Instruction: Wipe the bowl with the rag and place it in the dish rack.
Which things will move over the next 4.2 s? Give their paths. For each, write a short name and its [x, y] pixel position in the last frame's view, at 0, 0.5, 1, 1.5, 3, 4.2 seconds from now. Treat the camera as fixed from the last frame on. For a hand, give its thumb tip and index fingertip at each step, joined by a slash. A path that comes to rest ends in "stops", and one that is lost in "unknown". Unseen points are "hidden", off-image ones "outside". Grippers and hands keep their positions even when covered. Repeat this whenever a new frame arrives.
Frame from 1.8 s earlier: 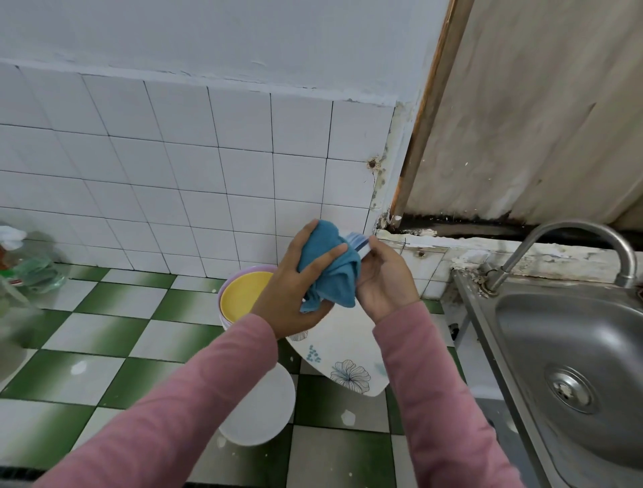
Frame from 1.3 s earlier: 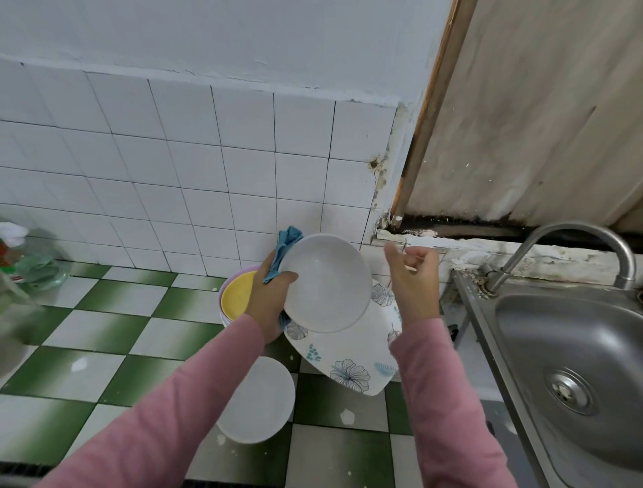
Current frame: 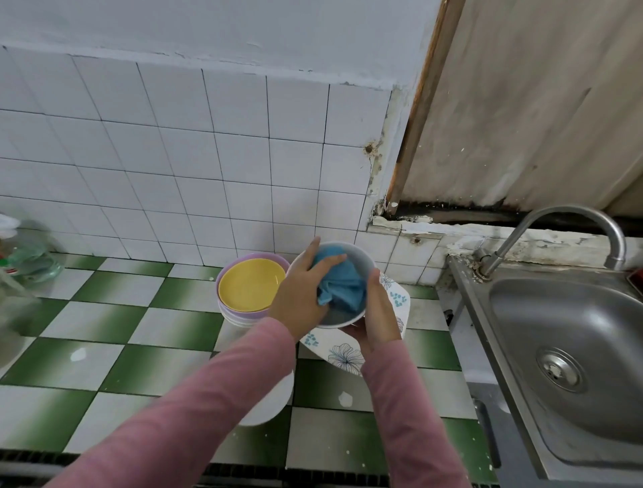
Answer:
blue rag: [341, 281] [334, 281] [349, 277] [355, 302] [399, 316] outside
white bowl with blue stripes: [336, 285] [348, 288] [344, 291] [349, 286] [450, 363] outside
left hand: [326, 291]/[342, 253] [319, 285]/[340, 256] [361, 297]/[360, 264] [359, 335]/[370, 296] [410, 288]/[418, 287] outside
right hand: [372, 266]/[354, 275] [383, 271]/[359, 276] [386, 274]/[360, 280] [394, 271]/[370, 277] [477, 353]/[510, 358] outside

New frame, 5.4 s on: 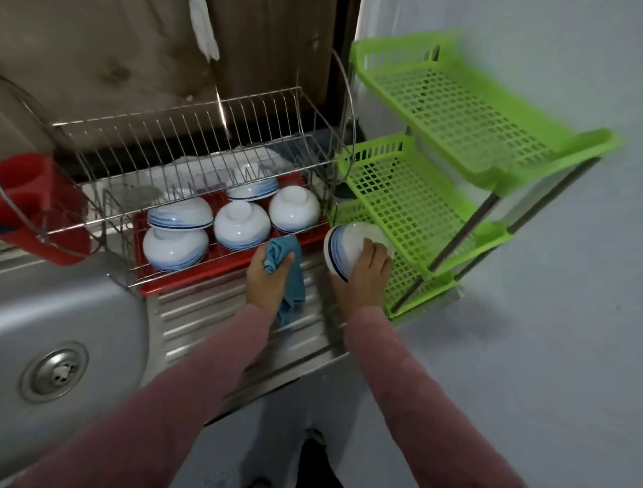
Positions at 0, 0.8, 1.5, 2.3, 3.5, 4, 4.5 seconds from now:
blue rag: [286, 270] [301, 259] outside outside outside outside outside
white bowl with blue stripes: [357, 252] [387, 233] [335, 297] hidden hidden hidden hidden
left hand: [291, 253]/[282, 243] [301, 242]/[293, 232] outside unknown
right hand: [328, 283]/[365, 249] [332, 258]/[353, 228] [43, 378]/[57, 354] outside outside outside outside

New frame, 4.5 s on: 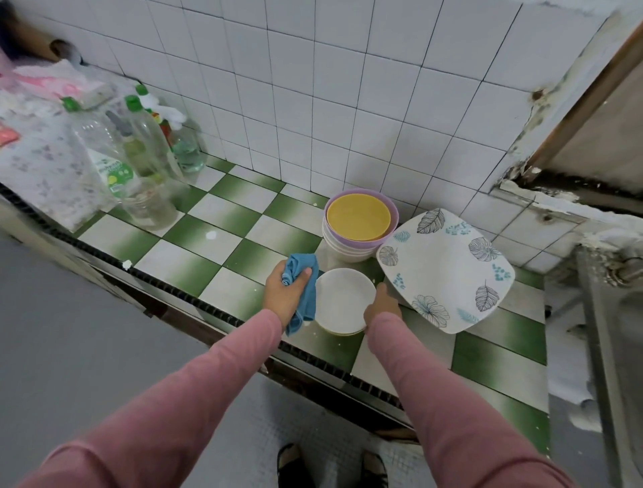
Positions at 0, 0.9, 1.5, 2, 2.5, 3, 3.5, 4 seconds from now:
blue rag: [302, 287] [303, 281] [310, 274] [306, 269] [303, 259] [341, 186] [402, 194] [427, 211]
white bowl with blue stripes: [344, 300] [354, 286] [363, 272] [365, 277] [379, 265] [388, 235] [409, 222] [435, 207]
left hand: [308, 266]/[303, 262] [307, 259]/[300, 256] [315, 253]/[311, 250] [310, 250]/[307, 245] [303, 236]/[298, 234] [333, 171]/[327, 163] [388, 218]/[407, 183] [447, 243]/[438, 202]
right hand: [374, 311]/[378, 287] [386, 291]/[381, 269] [399, 288]/[393, 272] [397, 292]/[394, 283] [380, 301]/[384, 294] [390, 263]/[394, 256] [447, 202]/[411, 218] [480, 203]/[437, 202]

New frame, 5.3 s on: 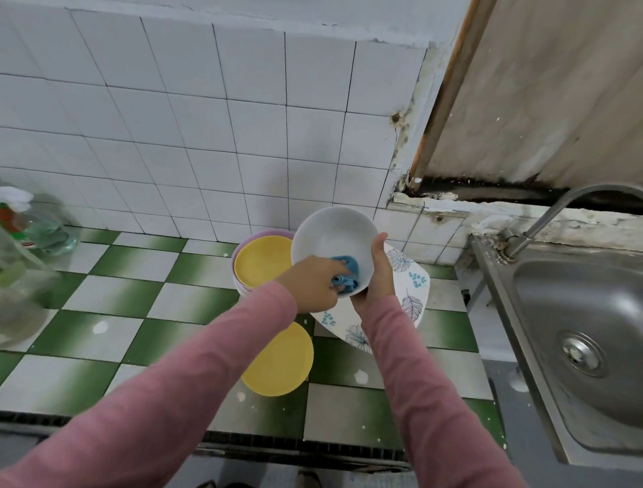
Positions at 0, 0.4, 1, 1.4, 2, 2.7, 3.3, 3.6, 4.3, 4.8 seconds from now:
blue rag: [346, 274] [335, 232] [341, 239] [345, 268] [344, 265] [315, 241] [303, 241] [348, 223] [350, 225] [327, 244]
white bowl with blue stripes: [336, 249] [332, 256] [318, 271] [345, 261] [346, 257] [364, 253] [370, 258] [356, 267] [360, 274] [371, 248]
left hand: [332, 288]/[354, 269] [329, 238]/[318, 203] [363, 270]/[351, 225] [355, 288]/[358, 269] [365, 308]/[358, 258] [354, 253]/[349, 242] [310, 234]/[314, 238] [358, 227]/[362, 223] [365, 227]/[366, 226] [344, 243]/[340, 238]
right hand: [374, 229]/[349, 241] [375, 235]/[341, 245] [376, 246]/[349, 246] [390, 236]/[354, 252] [396, 233]/[348, 244] [389, 265]/[357, 266] [397, 250]/[382, 241] [373, 246]/[354, 253] [386, 243]/[368, 260] [406, 249]/[386, 235]

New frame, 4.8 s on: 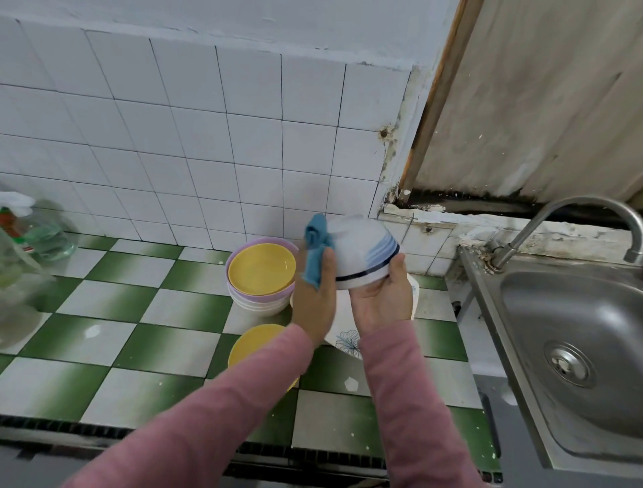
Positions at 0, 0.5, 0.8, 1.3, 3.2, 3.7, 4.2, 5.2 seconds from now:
blue rag: [315, 246] [353, 242] [346, 226] [313, 241] [358, 280] [363, 294] [335, 290] outside
white bowl with blue stripes: [359, 252] [356, 261] [346, 279] [356, 252] hidden hidden [369, 285] outside
left hand: [331, 244]/[329, 241] [369, 257]/[367, 225] [357, 226]/[353, 235] [328, 243]/[321, 227] [375, 304]/[373, 253] [378, 305]/[376, 300] [343, 276]/[342, 278] outside
right hand: [391, 252]/[374, 240] [375, 251]/[357, 247] [373, 252]/[355, 256] [396, 259]/[372, 245] unknown

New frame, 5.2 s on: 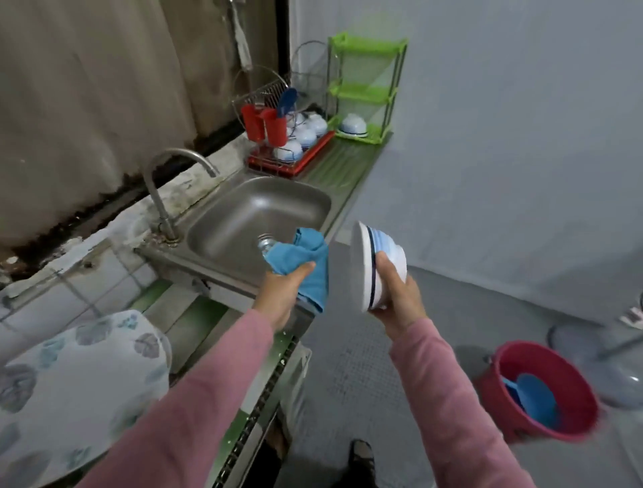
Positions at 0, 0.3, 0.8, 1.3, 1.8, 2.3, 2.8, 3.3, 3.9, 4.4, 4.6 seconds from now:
blue rag: [302, 263] [382, 214] [422, 159] [382, 126] [346, 120] [335, 118] [337, 121] [337, 133] [339, 196] [351, 303] [318, 359]
white bowl with blue stripes: [378, 267] [458, 223] [477, 158] [417, 118] [371, 111] [356, 113] [360, 111] [362, 109] hidden hidden hidden
left hand: [313, 266]/[310, 257] [393, 216]/[389, 206] [431, 158]/[428, 152] [391, 118]/[383, 122] [350, 114]/[344, 113] [337, 116]/[333, 114] [340, 116]/[334, 117] [337, 128]/[334, 129] [335, 188]/[334, 191] [338, 292]/[343, 299] [303, 345]/[309, 356]
right hand: [371, 255]/[371, 260] [457, 212]/[451, 221] [473, 147]/[470, 162] [411, 110]/[412, 126] [361, 108]/[373, 119] [347, 119]/[364, 118] [351, 117]/[356, 122] [343, 128]/[340, 128] [334, 176]/[329, 181] [318, 271]/[323, 275] [287, 317]/[290, 323]

